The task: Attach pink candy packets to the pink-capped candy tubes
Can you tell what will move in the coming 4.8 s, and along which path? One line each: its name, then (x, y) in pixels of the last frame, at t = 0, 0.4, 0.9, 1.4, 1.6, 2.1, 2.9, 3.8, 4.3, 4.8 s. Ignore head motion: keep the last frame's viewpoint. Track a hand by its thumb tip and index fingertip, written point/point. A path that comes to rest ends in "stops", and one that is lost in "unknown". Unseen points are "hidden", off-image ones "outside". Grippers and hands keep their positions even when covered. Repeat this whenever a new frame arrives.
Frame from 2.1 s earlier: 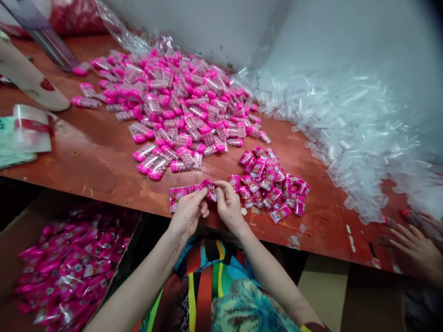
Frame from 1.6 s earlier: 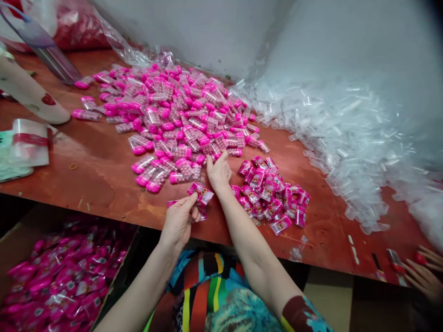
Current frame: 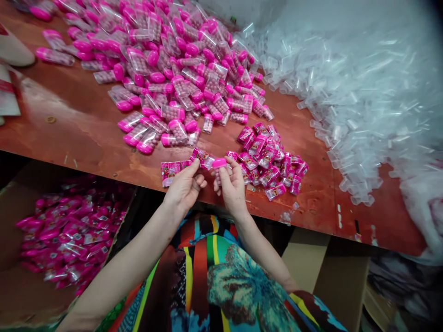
pink printed candy packet: (201, 158) (199, 163) (206, 155) (206, 158) (205, 157) (202, 158) (205, 161) (206, 167) (210, 169) (223, 173)
pink-capped clear candy tube: (219, 169) (215, 175) (215, 172) (216, 177) (215, 175) (215, 174) (213, 176) (212, 181) (214, 181) (224, 176)
left hand: (204, 158)/(197, 167) (214, 163)/(207, 177) (219, 172)/(216, 178) (216, 166)/(212, 178) (216, 165)/(211, 176) (216, 164)/(212, 174) (217, 169)/(213, 181) (213, 169)/(211, 182) (217, 172)/(214, 184) (230, 186)/(226, 183)
right hand: (221, 167)/(223, 161) (214, 175)/(217, 163) (216, 173)/(215, 162) (218, 172)/(215, 165) (217, 175)/(217, 164) (213, 182)/(218, 165) (214, 175)/(212, 166) (211, 181)/(213, 169) (216, 179)/(215, 170) (218, 178)/(214, 176)

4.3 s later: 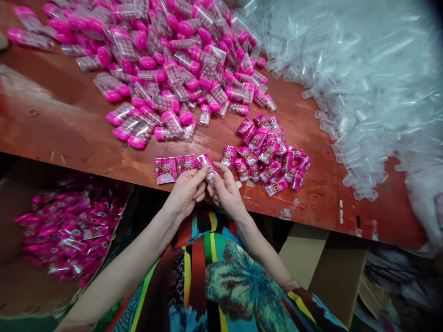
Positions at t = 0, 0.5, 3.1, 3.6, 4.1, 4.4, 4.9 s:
pink printed candy packet: (206, 165) (220, 169) hidden hidden hidden hidden hidden
pink-capped clear candy tube: (210, 178) (221, 173) hidden hidden hidden hidden hidden
pink labeled candy tube: hidden hidden (132, 166) (134, 166) (76, 187) hidden hidden
small pink candy packet: hidden hidden hidden (20, 164) (20, 164) (19, 166) (51, 165)
left hand: (213, 168)/(210, 181) (227, 184)/(223, 180) unknown
right hand: (213, 176)/(211, 165) (215, 175)/(211, 172) (1, 246)/(2, 229) (150, 215)/(145, 211) (139, 244)/(123, 248) (140, 249)/(122, 254) (137, 247)/(125, 250)

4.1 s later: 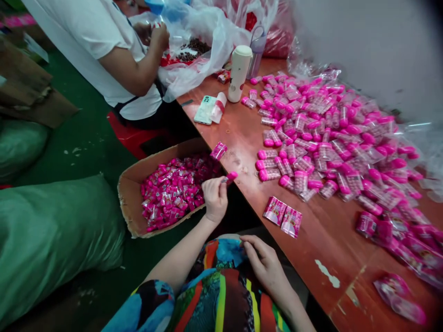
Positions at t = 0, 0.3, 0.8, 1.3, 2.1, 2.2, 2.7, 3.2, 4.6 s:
small pink candy packet: (219, 151) (218, 151) (224, 157) (233, 227) (235, 239) (236, 228) (225, 205) (216, 188) (216, 191)
left hand: (222, 184)/(225, 178) (218, 160)/(210, 151) (220, 162)/(223, 161) (231, 220)/(233, 226) (221, 215)/(223, 222) (213, 208)/(214, 212) (200, 187)/(199, 180) (196, 181)/(189, 177) (195, 178)/(188, 175)
right hand: (245, 249)/(238, 242) (238, 251)/(230, 243) (234, 247)/(225, 241) (240, 233)/(243, 220) (241, 232)/(243, 238) (233, 226)/(236, 230) (223, 188)/(223, 194) (222, 189)/(221, 194) (220, 191)/(223, 194)

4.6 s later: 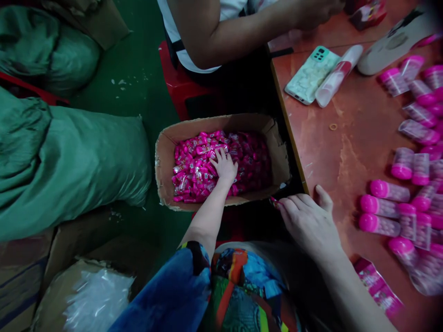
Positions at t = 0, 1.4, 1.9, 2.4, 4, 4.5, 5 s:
small pink candy packet: (273, 201) (274, 201) (275, 201) (275, 201) (277, 200) (276, 201) (270, 193)
right hand: (282, 205)/(282, 208) (281, 204)/(284, 209) (283, 204)/(284, 209) (283, 203)/(286, 209) (286, 204)/(286, 209) (285, 204)/(287, 211) (277, 190)/(282, 194)

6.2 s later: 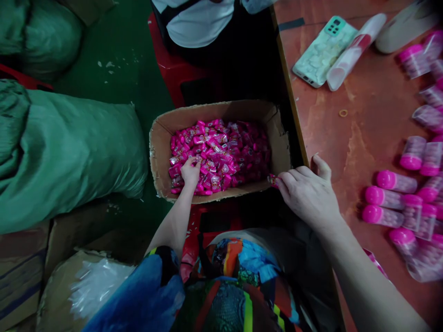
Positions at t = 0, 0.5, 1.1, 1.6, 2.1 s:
small pink candy packet: (272, 179) (275, 179) (294, 236) (312, 293) hidden
pink labeled candy tube: (195, 162) (200, 163) (270, 170) outside outside
left hand: (198, 162)/(196, 158) (205, 163)/(200, 158) (284, 186)/(278, 166) outside unknown
right hand: (281, 179)/(283, 185) (283, 178)/(284, 186) (272, 202)/(266, 201) (320, 296)/(308, 286) (328, 311)/(326, 298)

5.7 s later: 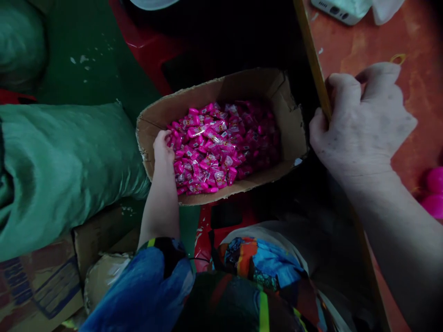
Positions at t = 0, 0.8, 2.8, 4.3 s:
left hand: (169, 130)/(170, 133) (195, 158)/(189, 155) (211, 188)/(212, 183) (197, 167)/(190, 161)
right hand: (316, 118)/(330, 84) (316, 118)/(329, 87) (324, 120)/(332, 81) (330, 115)/(328, 86)

